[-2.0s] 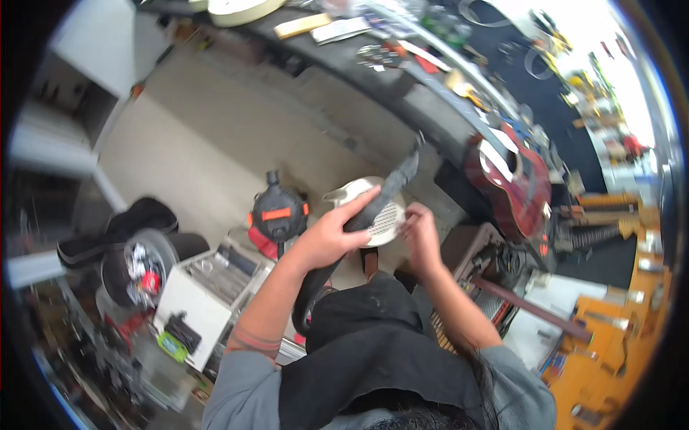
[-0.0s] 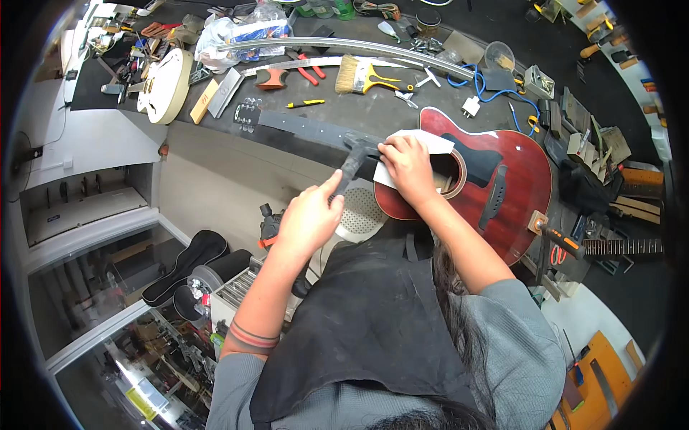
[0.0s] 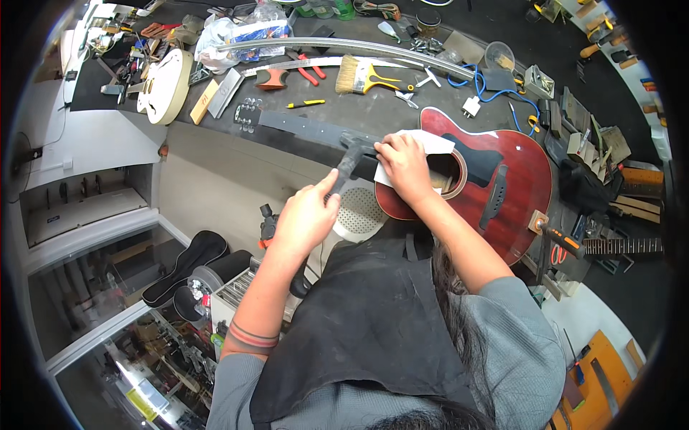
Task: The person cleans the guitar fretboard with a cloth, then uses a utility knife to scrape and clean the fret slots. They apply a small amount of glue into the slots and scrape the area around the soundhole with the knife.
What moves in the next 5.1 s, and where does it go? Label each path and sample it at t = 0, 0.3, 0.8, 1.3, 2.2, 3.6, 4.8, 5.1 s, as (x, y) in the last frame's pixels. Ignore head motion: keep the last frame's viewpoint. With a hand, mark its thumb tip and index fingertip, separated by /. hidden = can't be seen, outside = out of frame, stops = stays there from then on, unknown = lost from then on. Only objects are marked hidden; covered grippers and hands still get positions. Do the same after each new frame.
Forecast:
black vacuum hose with nozzle: (341, 177) (299, 166) (250, 141) (300, 160) (391, 195) (283, 163) (256, 153) (267, 155)
left hand: (335, 197)/(330, 173) (293, 182)/(290, 161) (240, 155)/(241, 143) (296, 173)/(291, 154) (384, 231)/(380, 204) (277, 184)/(274, 167) (243, 167)/(244, 152) (254, 173)/(256, 156)
right hand: (380, 157)/(379, 148) (344, 145)/(341, 136) (285, 125)/(285, 118) (333, 137)/(329, 124) (421, 185)/(420, 170) (316, 141)/(311, 130) (294, 135)/(288, 125) (303, 135)/(294, 126)

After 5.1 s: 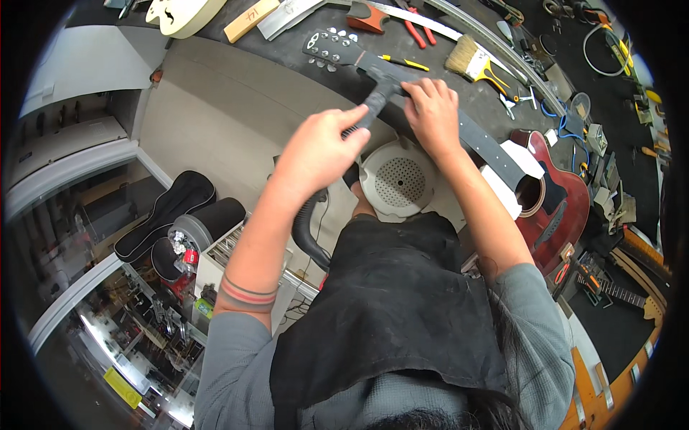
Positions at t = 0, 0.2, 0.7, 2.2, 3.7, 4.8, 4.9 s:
black vacuum hose with nozzle: (368, 110) (356, 104) (338, 95) (467, 192) (480, 188) (456, 163) (422, 140)
left hand: (364, 133)/(361, 108) (347, 122)/(347, 101) (330, 112)/(331, 91) (489, 232)/(486, 204) (501, 226)/(495, 200) (467, 198)/(464, 174) (430, 169)/(425, 145)
right hand: (409, 101)/(405, 86) (401, 97)/(397, 84) (383, 84)/(381, 71) (503, 189)/(508, 177) (511, 185)/(516, 173) (493, 166)/(496, 154) (465, 136)/(466, 126)

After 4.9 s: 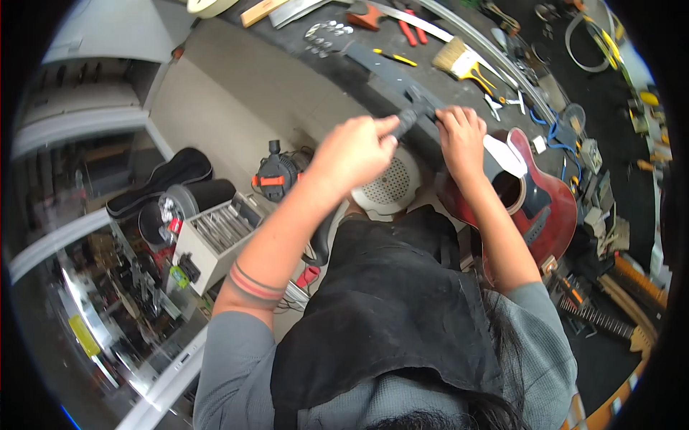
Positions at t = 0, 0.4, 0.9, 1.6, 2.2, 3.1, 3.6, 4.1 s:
black vacuum hose with nozzle: (399, 127) (220, 162) (259, 220) (267, 201) (267, 201) hidden hidden hidden
yellow and black utility knife: (395, 57) hidden hidden hidden hidden hidden (390, 52) (403, 37)
left hand: (392, 141)/(392, 122) (217, 176)/(212, 166) (256, 226)/(251, 226) (273, 185)/(274, 177) (282, 183)/(282, 184) (375, 150)/(379, 143) (394, 162)/(400, 155) (392, 136)/(399, 128)
right hand: (440, 124)/(441, 114) (292, 113)/(287, 107) (294, 205)/(285, 200) (295, 206)/(299, 202) (294, 208)/(296, 205) (431, 163)/(419, 142) (412, 71)/(413, 58) (430, 53)/(435, 49)

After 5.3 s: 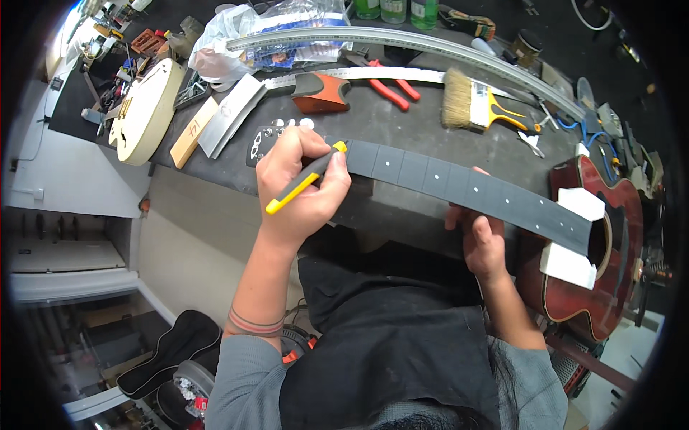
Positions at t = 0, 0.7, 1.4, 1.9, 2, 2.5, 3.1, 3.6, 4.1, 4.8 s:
yellow and black utility knife: (306, 178) (313, 185) (308, 203) (336, 109) (342, 105) (342, 105) (333, 178) (348, 195) (321, 186) (337, 195)
left hand: (339, 155)/(319, 157) (342, 162)/(328, 153) (338, 179)/(320, 178) (362, 136)/(339, 144) (366, 131)/(340, 141) (377, 108)/(354, 124) (372, 150)/(356, 151) (371, 155)/(363, 158) (367, 170)/(345, 169) (371, 156)/(354, 158)

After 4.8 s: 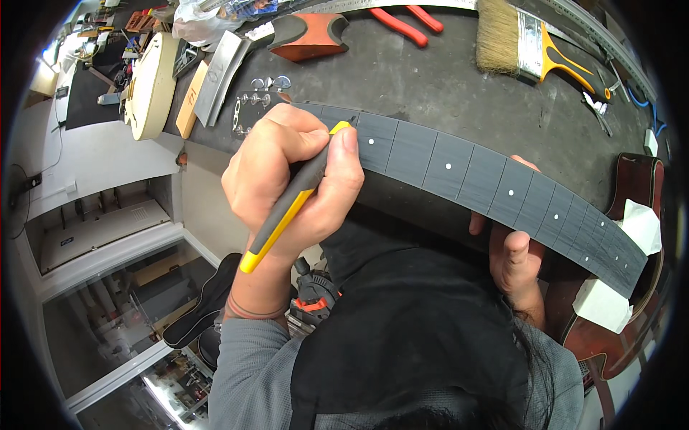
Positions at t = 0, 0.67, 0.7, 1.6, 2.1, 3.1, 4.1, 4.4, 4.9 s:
yellow and black utility knife: (295, 198) (317, 201) (316, 202) (304, 78) (348, 72) (353, 72) (353, 70) (344, 58) (267, 281)
left hand: (350, 131)/(315, 143) (354, 131)/(326, 158) (354, 132)/(326, 160) (365, 109)/(327, 130) (385, 102)/(340, 111) (385, 97)/(350, 136) (406, 121)/(388, 59) (420, 95)/(382, 59) (322, 256)/(308, 226)
right hand: (517, 242)/(506, 152) (519, 244)/(505, 152) (520, 243)/(505, 152) (519, 242)/(505, 151) (521, 243)/(507, 150) (525, 239)/(507, 151) (533, 236)/(517, 151) (534, 234)/(514, 158) (523, 243)/(509, 152)

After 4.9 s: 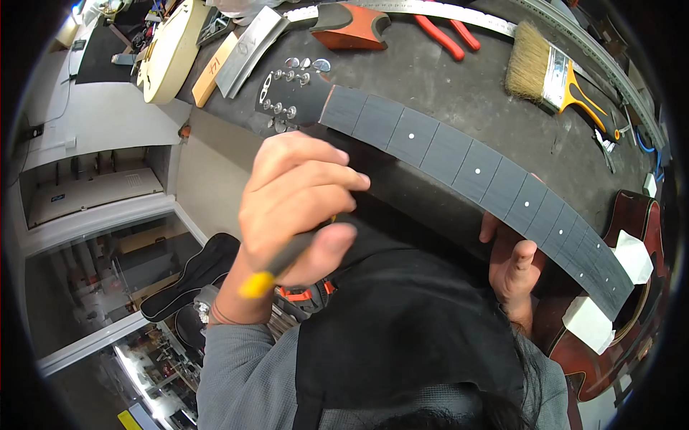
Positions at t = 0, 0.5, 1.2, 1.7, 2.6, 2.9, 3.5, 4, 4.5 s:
yellow and black utility knife: (289, 256) (370, 199) (377, 194) (384, 200) (380, 198) (384, 201) (373, 201) (380, 197) (354, 225)
left hand: (356, 235)/(334, 206) (425, 151)/(403, 145) (422, 141)/(398, 150) (424, 146)/(402, 162) (421, 145)/(399, 164) (423, 149)/(401, 165) (416, 147)/(394, 166) (421, 145)/(399, 164) (405, 175)/(378, 188)
right hand: (529, 253)/(522, 171) (526, 250)/(516, 173) (524, 254)/(510, 174) (519, 253)/(508, 180) (520, 252)/(509, 177) (516, 254)/(511, 181) (515, 250)/(513, 178) (513, 250)/(511, 182) (523, 249)/(508, 190)

